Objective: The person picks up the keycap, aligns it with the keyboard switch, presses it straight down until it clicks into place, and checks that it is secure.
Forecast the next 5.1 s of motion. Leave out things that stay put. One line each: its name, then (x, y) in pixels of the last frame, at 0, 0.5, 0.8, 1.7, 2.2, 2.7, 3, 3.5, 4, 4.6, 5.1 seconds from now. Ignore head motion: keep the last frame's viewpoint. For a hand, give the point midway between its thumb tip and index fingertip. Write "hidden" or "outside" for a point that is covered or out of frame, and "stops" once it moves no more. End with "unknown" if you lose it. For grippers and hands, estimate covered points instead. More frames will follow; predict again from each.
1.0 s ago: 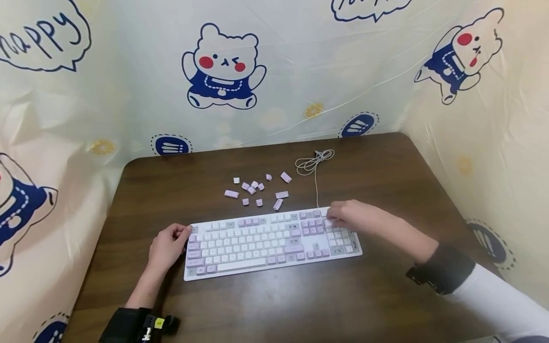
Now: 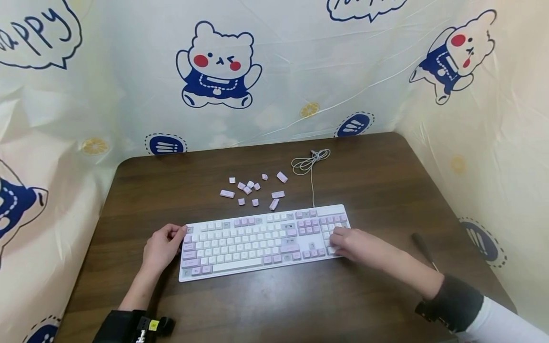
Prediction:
right hand: (326, 253) (325, 252) (324, 253) (323, 252) (323, 250) (323, 252) (321, 244) (308, 203) (283, 182) (270, 180) (273, 181)

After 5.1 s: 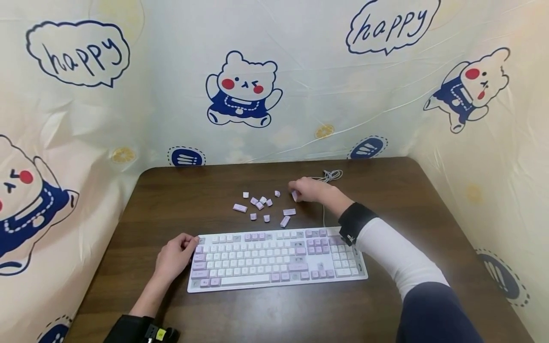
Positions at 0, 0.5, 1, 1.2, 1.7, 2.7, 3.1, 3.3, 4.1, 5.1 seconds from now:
long purple keycap: (295, 195) (297, 197) (298, 198) (298, 198) (302, 207) (297, 242) stops
right hand: (286, 196) (288, 197) (289, 196) (291, 196) (296, 207) (293, 241) (291, 243) (291, 244) (290, 243) (284, 222)

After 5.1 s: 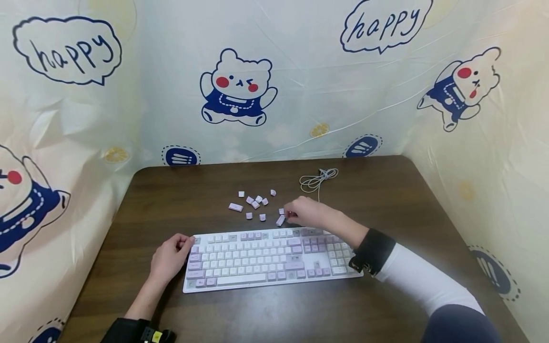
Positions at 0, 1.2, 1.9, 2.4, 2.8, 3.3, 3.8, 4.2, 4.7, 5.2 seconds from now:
long purple keycap: (280, 220) (283, 220) (326, 226) (353, 238) (357, 259) stops
right hand: (280, 221) (274, 223) (316, 227) (343, 240) (350, 258) (350, 262) (351, 264) (351, 265) (352, 262) (354, 261)

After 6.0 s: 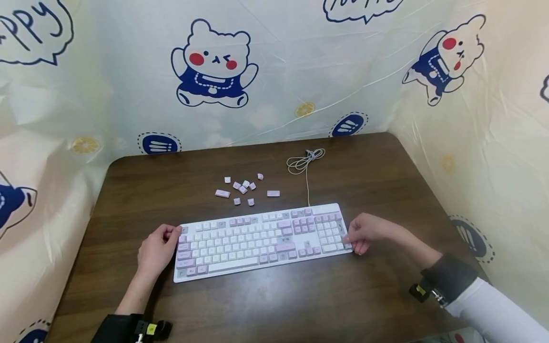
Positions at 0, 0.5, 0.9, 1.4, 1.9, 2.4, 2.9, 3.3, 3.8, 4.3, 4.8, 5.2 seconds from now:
long purple keycap: (273, 193) (273, 193) (273, 193) (273, 193) (273, 193) (273, 193) (272, 194) (275, 195) (278, 196) (293, 192) (324, 206) (341, 223)
right hand: (340, 243) (341, 246) (342, 246) (342, 240) (316, 207) (275, 195) (264, 199) (267, 196) (268, 197) (283, 196) (315, 208) (332, 225)

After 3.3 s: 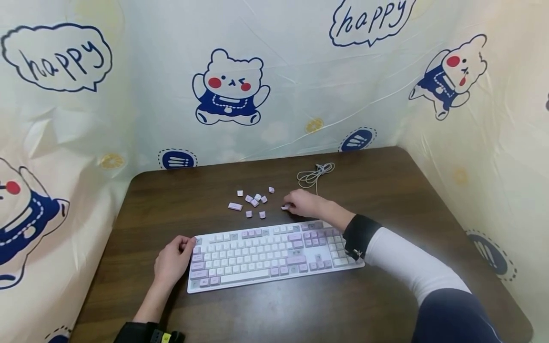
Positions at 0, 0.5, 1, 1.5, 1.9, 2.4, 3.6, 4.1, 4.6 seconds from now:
long purple keycap: (286, 207) (288, 207) (303, 204) (333, 217) (350, 234) stops
right hand: (277, 208) (279, 208) (293, 207) (325, 219) (342, 236) (345, 240) stops

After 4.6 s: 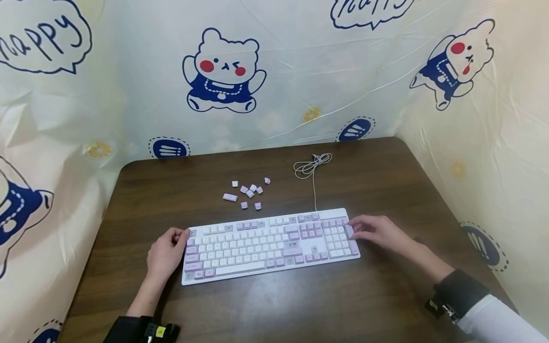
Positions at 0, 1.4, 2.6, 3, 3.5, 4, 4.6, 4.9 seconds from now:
right hand: (343, 232) (342, 232) (343, 235) (342, 234) (339, 216) (302, 204) (251, 208) (248, 210)

